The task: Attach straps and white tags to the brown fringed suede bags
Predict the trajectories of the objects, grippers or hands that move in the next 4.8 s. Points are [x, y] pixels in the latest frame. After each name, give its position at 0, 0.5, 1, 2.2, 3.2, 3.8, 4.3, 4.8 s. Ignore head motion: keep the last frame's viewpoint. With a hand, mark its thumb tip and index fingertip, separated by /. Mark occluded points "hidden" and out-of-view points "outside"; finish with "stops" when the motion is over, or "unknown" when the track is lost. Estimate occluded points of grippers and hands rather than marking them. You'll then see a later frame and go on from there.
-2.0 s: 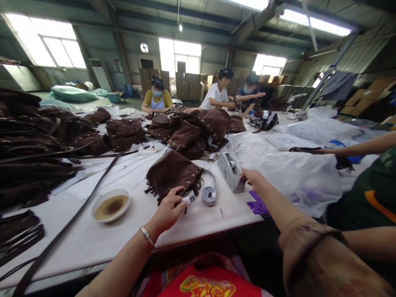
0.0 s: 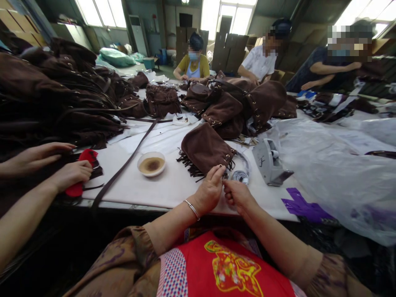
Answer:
brown fringed suede bag: [205, 148] [205, 148] [205, 148] [205, 148] [207, 146] [229, 137] [221, 153] [216, 150]
coiled strap in white wrap: [224, 174] [221, 166] [220, 165] [217, 165] [218, 182] [240, 166] [218, 193] [218, 193]
left hand: [219, 184]/[227, 176] [220, 173]/[220, 174] [217, 172]/[220, 174] [213, 167]/[217, 173] [227, 164]/[219, 158] [230, 120]/[234, 116] [196, 180]/[194, 181] [210, 178]/[222, 168]
right hand: [221, 179]/[228, 186] [223, 185]/[224, 186] [221, 172]/[222, 178] [218, 170]/[216, 172] [220, 190]/[216, 191] [243, 178]/[238, 167] [244, 187]/[241, 182] [215, 175]/[216, 173]

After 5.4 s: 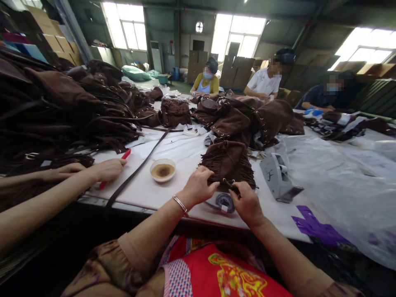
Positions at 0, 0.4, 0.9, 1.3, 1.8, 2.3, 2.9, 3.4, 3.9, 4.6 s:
brown fringed suede bag: [228, 163] [228, 164] [231, 166] [232, 166] [231, 167] [235, 167] [235, 167] [233, 164] [234, 165] [237, 167]
left hand: [219, 185]/[215, 176] [229, 183]/[234, 186] [240, 206]/[238, 201] unknown
right hand: [233, 190]/[231, 186] [240, 194]/[238, 192] [237, 190]/[235, 193] [235, 193]/[235, 196] [232, 195]/[232, 198] [233, 199]/[232, 201] [239, 196]/[236, 204] [221, 187]/[221, 172] [223, 176]/[220, 172] [244, 194]/[241, 189]

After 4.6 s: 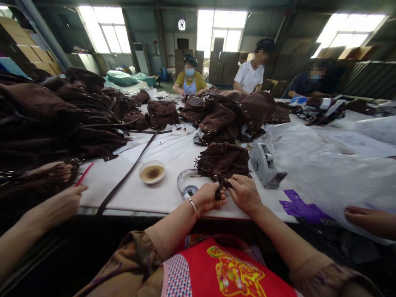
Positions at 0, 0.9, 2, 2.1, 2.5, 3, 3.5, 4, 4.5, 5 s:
white wrapping paper sheet: hidden hidden hidden hidden [300, 220] [240, 201] [241, 199] [241, 199] [235, 201] [233, 195]
left hand: [220, 183]/[225, 189] [228, 187]/[229, 190] [232, 186]/[234, 188] [232, 186]/[234, 187] [232, 183]/[232, 187] [233, 184]/[227, 190] [232, 190]/[225, 190] [231, 190]/[226, 190] [223, 185]/[221, 185] [223, 187]/[222, 188]
right hand: [231, 186]/[228, 182] [228, 181]/[221, 176] unknown

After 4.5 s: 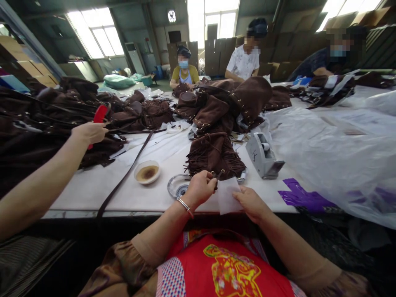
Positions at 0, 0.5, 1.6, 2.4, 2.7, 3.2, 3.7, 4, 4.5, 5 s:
brown fringed suede bag: [214, 156] [212, 156] [212, 157] [212, 158] [212, 158] [210, 157] [211, 157] [210, 159] [208, 158] [207, 158]
white wrapping paper sheet: [229, 196] [226, 189] [223, 188] [218, 181] [216, 181] [216, 182] [216, 182] [214, 183] stops
left hand: [215, 180]/[214, 180] [215, 183]/[215, 183] [219, 180]/[220, 189] [217, 181]/[222, 188] [216, 181]/[221, 186] [216, 180]/[218, 188] [217, 180]/[219, 186] [216, 182]/[217, 184] [215, 184]/[216, 188] [213, 185]/[212, 182]
right hand: [230, 193]/[226, 189] [224, 188]/[222, 184] [218, 185]/[218, 186] [216, 195]/[214, 183] [217, 211]/[210, 193] [278, 152]/[278, 155] [280, 164]/[280, 167] [268, 176]/[270, 181] [212, 180]/[215, 186] [213, 180]/[217, 185]

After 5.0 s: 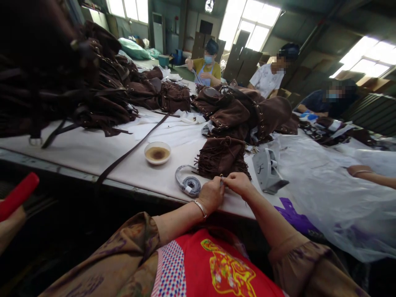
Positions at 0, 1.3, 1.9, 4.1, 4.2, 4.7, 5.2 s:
white wrapping paper sheet: [222, 181] [223, 189] [224, 188] [225, 187] [225, 187] [226, 184] [223, 193]
left hand: [224, 184]/[221, 181] [221, 183]/[225, 190] [222, 197]/[224, 205] [222, 195]/[220, 203] [223, 195]/[220, 203] [219, 200]/[221, 199] [220, 193]/[217, 199]
right hand: [223, 179]/[226, 185] [227, 180]/[230, 187] [223, 188]/[222, 194] [258, 192]/[258, 197] [240, 191]/[241, 199] [221, 187]/[229, 195] [221, 190]/[226, 194]

